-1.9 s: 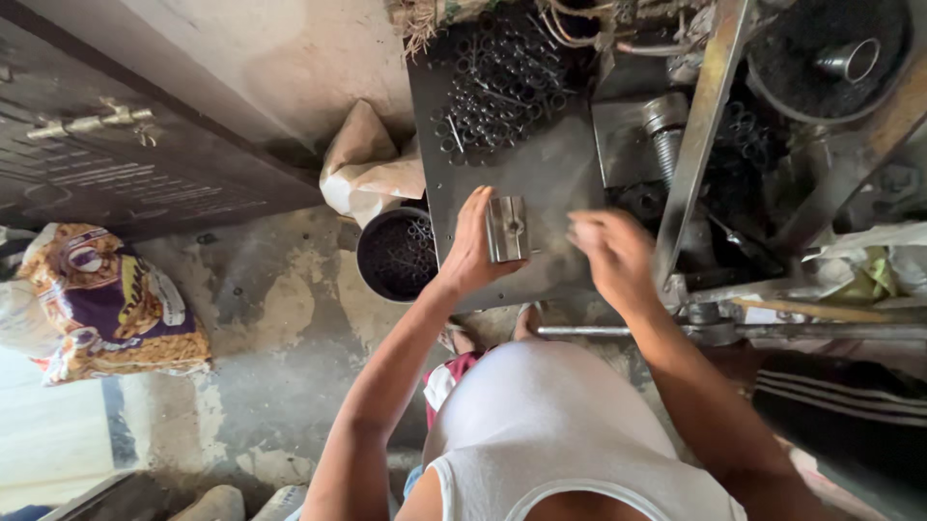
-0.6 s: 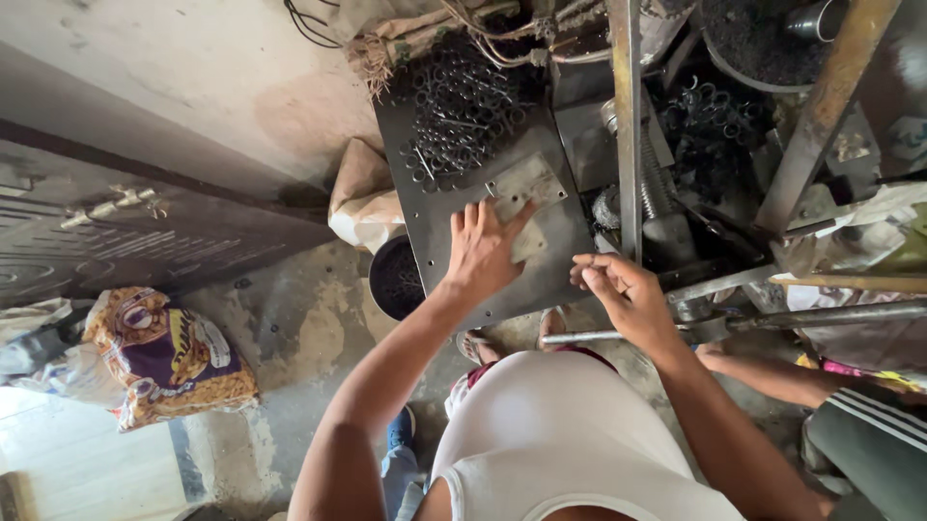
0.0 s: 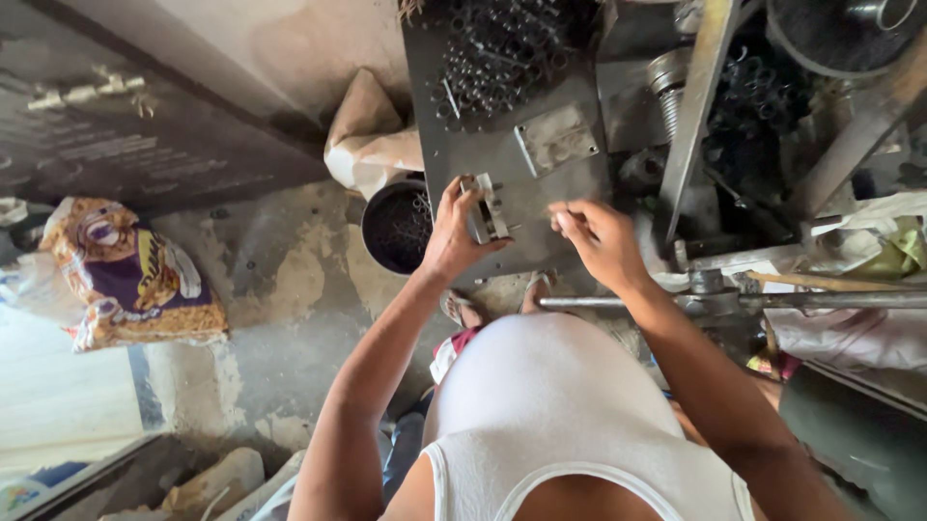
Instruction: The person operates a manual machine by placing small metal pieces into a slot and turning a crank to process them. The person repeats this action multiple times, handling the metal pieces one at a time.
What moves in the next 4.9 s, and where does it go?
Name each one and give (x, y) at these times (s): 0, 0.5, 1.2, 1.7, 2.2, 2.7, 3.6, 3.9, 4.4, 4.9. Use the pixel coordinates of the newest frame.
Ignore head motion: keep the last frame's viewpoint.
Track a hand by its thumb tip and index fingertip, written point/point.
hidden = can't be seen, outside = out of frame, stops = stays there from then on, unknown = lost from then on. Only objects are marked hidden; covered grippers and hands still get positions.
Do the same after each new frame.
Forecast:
steel mold block with guide pins: (482, 210) (488, 211) (488, 211) (497, 217) (499, 200) (534, 188) (608, 56) (617, 57) (652, 45) hidden
flat steel mold plate: (558, 139) (558, 139) (558, 139) (561, 148) (550, 191) (552, 191) hidden hidden hidden hidden
black molded plastic ring piece: hidden (522, 197) (533, 73) hidden hidden hidden hidden hidden hidden hidden
long steel crank bar with screw: (710, 301) (710, 301) (710, 301) (710, 301) (710, 301) (710, 301) (710, 301) (710, 301) (710, 301) (688, 294)
left hand: (508, 244)/(479, 184) (499, 259)/(438, 199) (474, 258)/(431, 216) (515, 254)/(473, 194) (508, 239)/(480, 171) (544, 222)/(509, 183) (620, 73)/(599, 45) (642, 72)/(622, 71) (646, 99)/(624, 81) (526, 201)/(521, 176)
right hand: (558, 218)/(552, 208) (537, 202)/(540, 194) (550, 73)/(547, 70) (597, 145)/(554, 109) (552, 225)/(520, 154) (553, 210)/(571, 150) (730, 207)/(737, 199) (731, 209)/(739, 215) (813, 208)/(803, 199) (875, 289)/(878, 267)

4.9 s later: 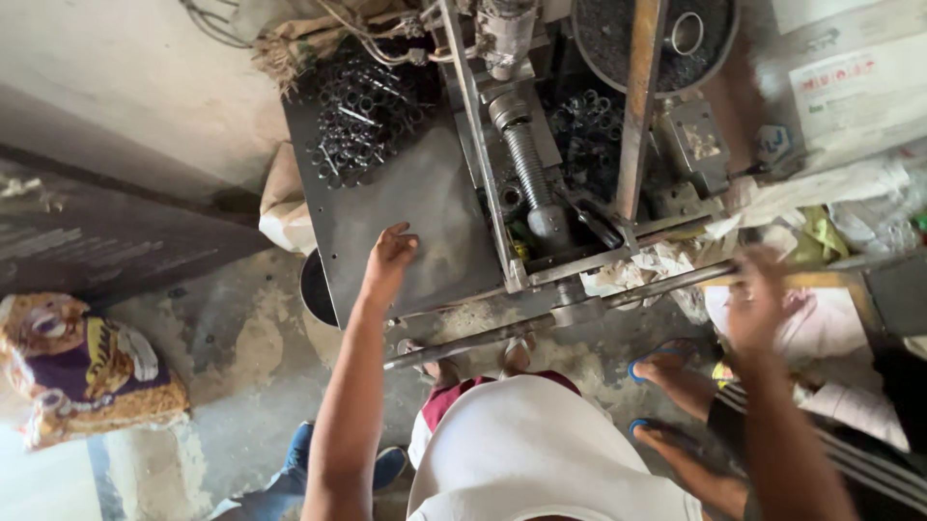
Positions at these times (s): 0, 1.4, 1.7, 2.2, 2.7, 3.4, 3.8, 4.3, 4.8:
long steel crank bar with screw: (577, 313) (571, 287) (549, 277) (577, 290) (566, 298) (575, 298) stops
small black switch lever: hidden hidden (764, 182) (764, 182) (727, 141) (719, 118) (721, 116) stops
left hand: (412, 245)/(406, 223) (477, 349)/(454, 318) (446, 345)/(424, 321) (503, 338)/(489, 321) (503, 346)/(479, 335) (511, 349)/(486, 339) (508, 344)/(488, 339) stops
right hand: (720, 286)/(719, 265) (760, 195)/(752, 192) (736, 204)/(727, 211) (763, 203)/(776, 193) (698, 133)/(699, 114) (695, 108)/(697, 101) (698, 106)/(699, 99) stops

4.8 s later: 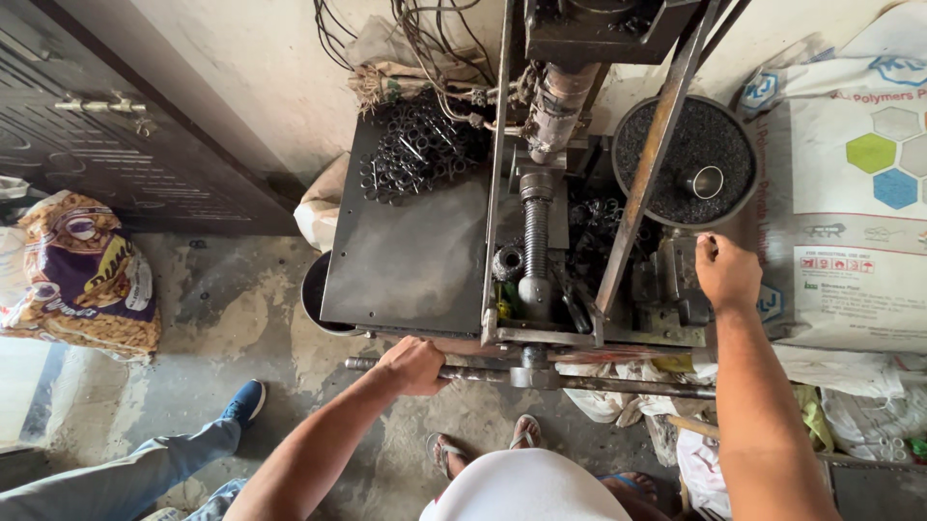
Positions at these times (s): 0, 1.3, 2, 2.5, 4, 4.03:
long steel crank bar with screw: (533, 376) (538, 383) (552, 372) (548, 371) (558, 382) (560, 382)
small black switch lever: (710, 246) hidden (733, 326) (735, 336) hidden hidden
left hand: (445, 380)/(430, 372) (441, 382)/(433, 374) (447, 379)/(443, 367) (423, 375)/(420, 357) (430, 379)/(414, 362) (431, 379)/(415, 362)
right hand: (702, 237)/(705, 234) (744, 233)/(738, 224) (740, 309)/(730, 310) (751, 324)/(746, 318) (581, 162)/(581, 155) (582, 161)/(583, 152)

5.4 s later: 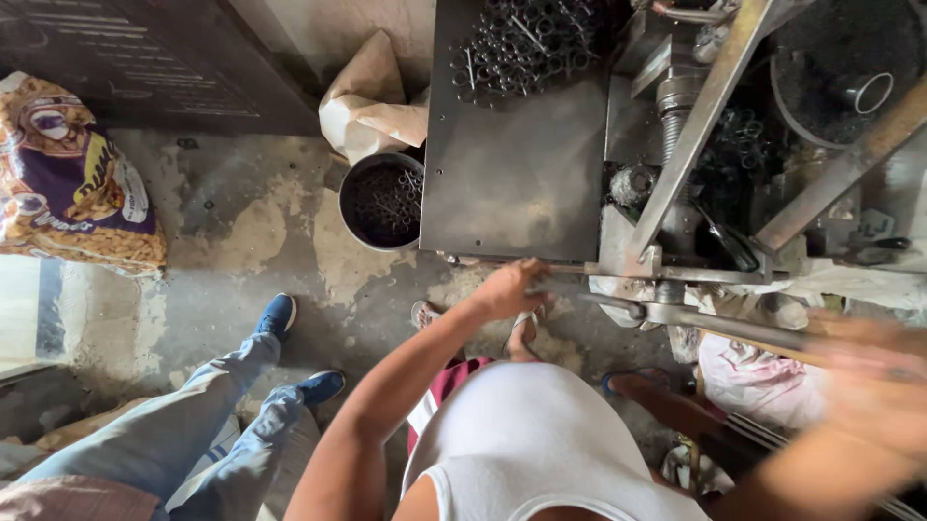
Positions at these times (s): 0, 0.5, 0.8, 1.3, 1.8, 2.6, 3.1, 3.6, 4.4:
steel mold block with guide pins: (659, 61) (659, 61) (659, 61) (659, 61) (663, 72) (499, 173) (545, 146) (575, 126) (493, 180)
flat steel mold plate: hidden hidden hidden hidden hidden (516, 195) (561, 169) (580, 147) (556, 146)
left hand: (541, 295)/(540, 269) (473, 246)/(471, 241) (495, 243)/(497, 237) (621, 143)/(620, 127) (645, 84)/(629, 35) (510, 208)/(493, 129) (567, 186)/(591, 118) (570, 164)/(606, 98) (496, 217)/(504, 162)
right hand: (817, 335)/(800, 313) (644, 319)/(641, 314) (814, 343)/(816, 336) (796, 93)/(797, 87) (727, 83)/(720, 82) (520, 162)/(521, 177) (581, 148)/(583, 146) (683, 217)/(692, 204) (651, 220)/(651, 213)

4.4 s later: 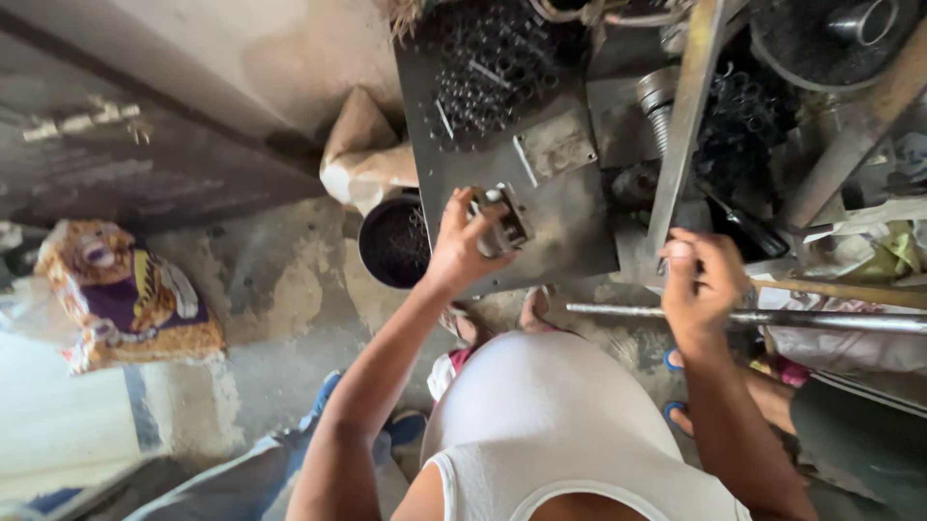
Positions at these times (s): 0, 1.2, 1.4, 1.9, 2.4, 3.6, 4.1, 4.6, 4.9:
steel mold block with guide pins: (498, 221) (467, 201) (471, 202) (477, 198) (520, 181) (593, 67) (622, 49) (632, 57) hidden
flat steel mold plate: (556, 146) (556, 146) (548, 148) (537, 190) (537, 178) hidden hidden hidden hidden
left hand: (511, 254)/(504, 204) (477, 220)/(449, 187) (494, 236)/(452, 181) (495, 234)/(465, 170) (533, 198)/(522, 143) (579, 93)/(569, 51) (647, 71)/(624, 67) (573, 190)/(565, 172) (510, 226)/(505, 208)
right hand: (668, 237)/(666, 229) (541, 86)/(543, 69) (574, 154)/(548, 114) (565, 209)/(527, 149) (511, 219)/(542, 136) (590, 159)/(609, 116) (734, 250)/(736, 230) (868, 341)/(873, 329) (881, 335)/(874, 314)

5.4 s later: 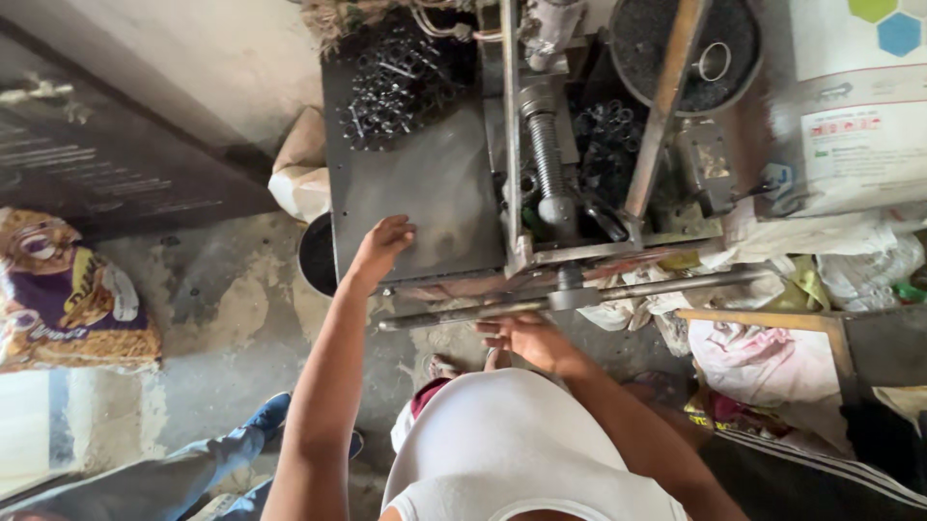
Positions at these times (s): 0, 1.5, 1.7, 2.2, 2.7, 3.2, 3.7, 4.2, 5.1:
long steel crank bar with screw: (572, 298) (564, 273) (565, 280) (546, 287) (556, 291) (561, 293) (568, 298) (568, 295) (570, 287)
small black switch lever: (759, 188) (759, 188) (759, 188) (715, 142) (724, 126) (733, 124) (738, 122) stops
left hand: (411, 239)/(409, 222) (480, 321)/(471, 298) (489, 312)/(479, 298) (481, 321)/(467, 314) (494, 329)/(473, 335) (498, 323)/(476, 314) (495, 320)/(476, 315) (493, 318)/(476, 316) (497, 316)/(482, 310)
right hand: (518, 323)/(499, 318) (751, 232)/(745, 235) (761, 231)/(767, 224) (704, 151)/(706, 130) (711, 125)/(715, 113) (720, 119)/(722, 113) (724, 115)/(726, 110) (728, 112)/(729, 106) (729, 107)/(731, 112)

